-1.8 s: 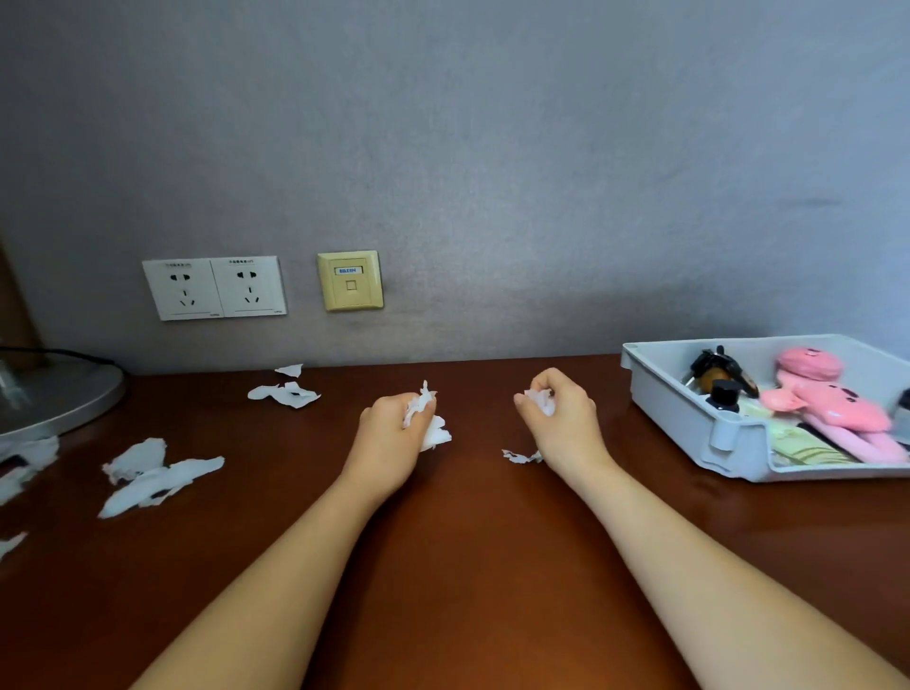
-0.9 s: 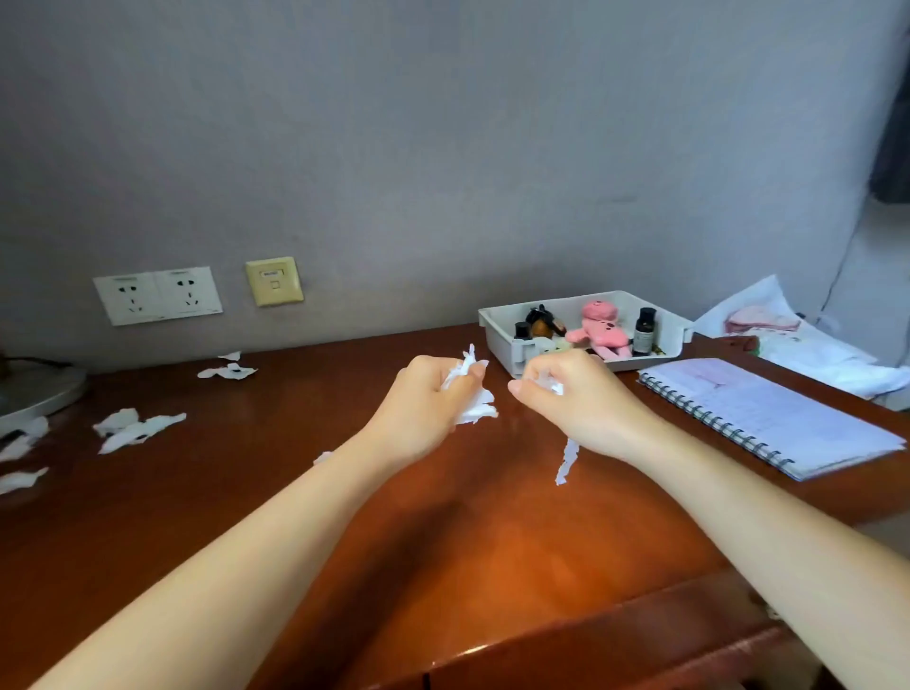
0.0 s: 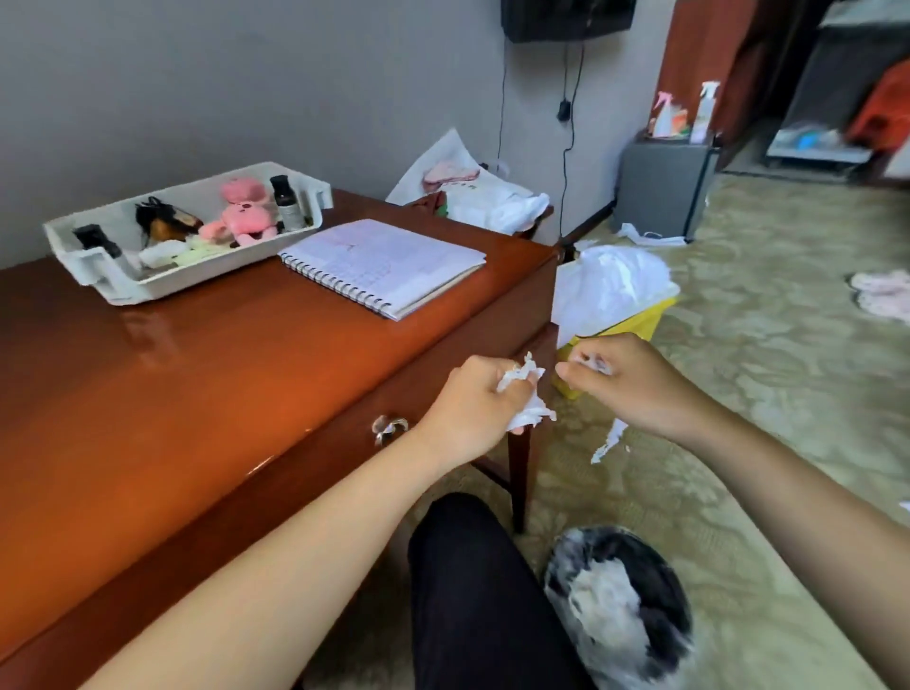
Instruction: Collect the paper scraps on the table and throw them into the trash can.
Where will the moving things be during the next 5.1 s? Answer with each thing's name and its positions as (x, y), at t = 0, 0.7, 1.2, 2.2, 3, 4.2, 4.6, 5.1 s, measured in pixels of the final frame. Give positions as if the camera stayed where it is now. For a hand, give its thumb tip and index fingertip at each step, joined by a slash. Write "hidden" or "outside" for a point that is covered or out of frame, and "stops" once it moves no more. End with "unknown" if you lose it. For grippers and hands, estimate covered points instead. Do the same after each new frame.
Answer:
crumpled white paper scraps: (525, 394) (590, 536) (600, 560) hidden hidden hidden hidden hidden
white paper scraps with thin strip: (597, 368) (647, 517) hidden hidden hidden hidden hidden hidden
left hand: (535, 366)/(510, 420) (582, 532)/(580, 542) (605, 561)/(595, 563) (594, 433)/(586, 397) outside unknown
right hand: (556, 361)/(591, 390) (631, 516)/(655, 529) (630, 565)/(629, 584) (596, 418)/(591, 421) (26, 452)/(20, 447) outside outside outside

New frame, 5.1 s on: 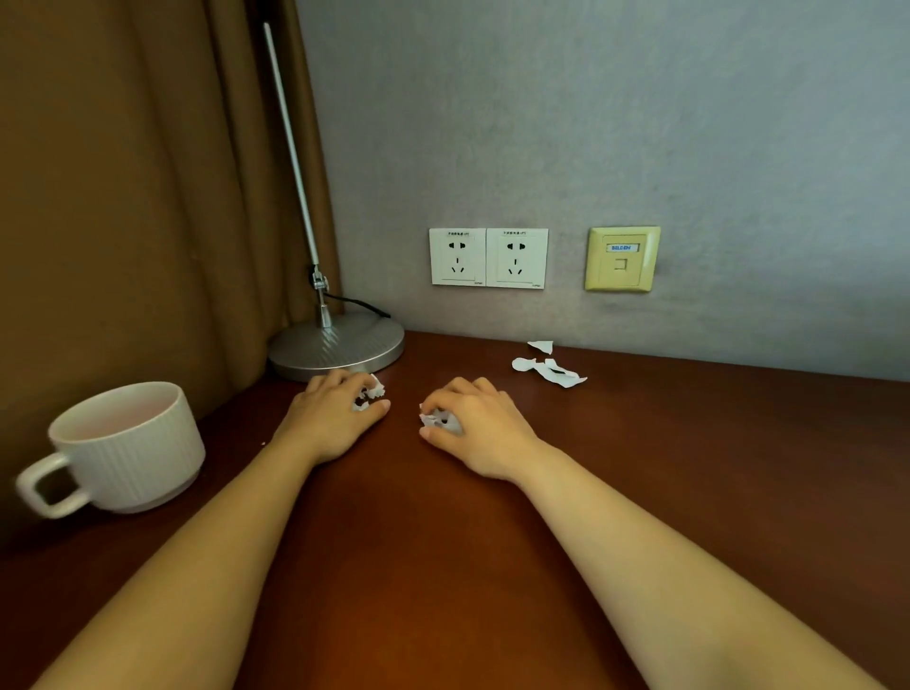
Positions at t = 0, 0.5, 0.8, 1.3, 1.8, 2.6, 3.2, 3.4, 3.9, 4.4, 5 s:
torn white paper scraps: (370, 393) (369, 403) (378, 409) (483, 379) hidden hidden hidden hidden hidden hidden hidden
torn white paper scraps: (441, 421) (451, 418) (459, 409) hidden hidden hidden hidden hidden hidden hidden hidden
jagged white paper scrap: (550, 371) (550, 371) (550, 371) (550, 371) (551, 368) (562, 373) (564, 388) (574, 398) (594, 425) (698, 531) hidden
small triangular white paper scrap: (542, 346) (542, 346) (542, 346) (542, 346) (542, 346) (525, 358) (511, 378) (510, 387) (506, 419) (535, 496) outside
left hand: (388, 397)/(378, 378) (390, 403)/(375, 401) (403, 402)/(390, 402) (506, 364)/(501, 347) (531, 334)/(534, 310) (536, 359)/(531, 358) (516, 375)/(521, 378) (507, 385)/(518, 381) (506, 397)/(515, 418) (532, 453)/(540, 498) outside
right hand: (418, 425)/(418, 405) (430, 417)/(438, 413) (443, 406)/(451, 407) (551, 357)/(561, 340) (543, 368)/(552, 357) (562, 368)/(558, 363) (564, 384)/(556, 382) (557, 398)/(564, 395) (576, 420)/(581, 416) (650, 504)/(708, 565) unknown

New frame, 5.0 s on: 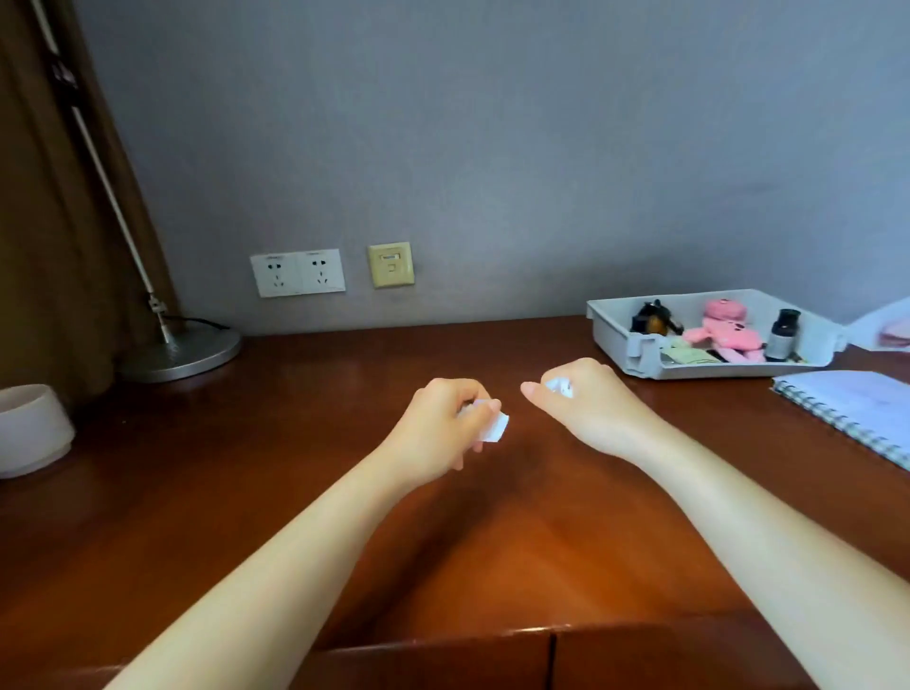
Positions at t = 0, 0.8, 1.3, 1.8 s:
jagged white paper scrap: (560, 387) outside outside outside
small triangular white paper scrap: (491, 424) outside outside outside
left hand: (496, 393)/(494, 427) outside outside outside
right hand: (522, 379)/(572, 407) outside outside outside

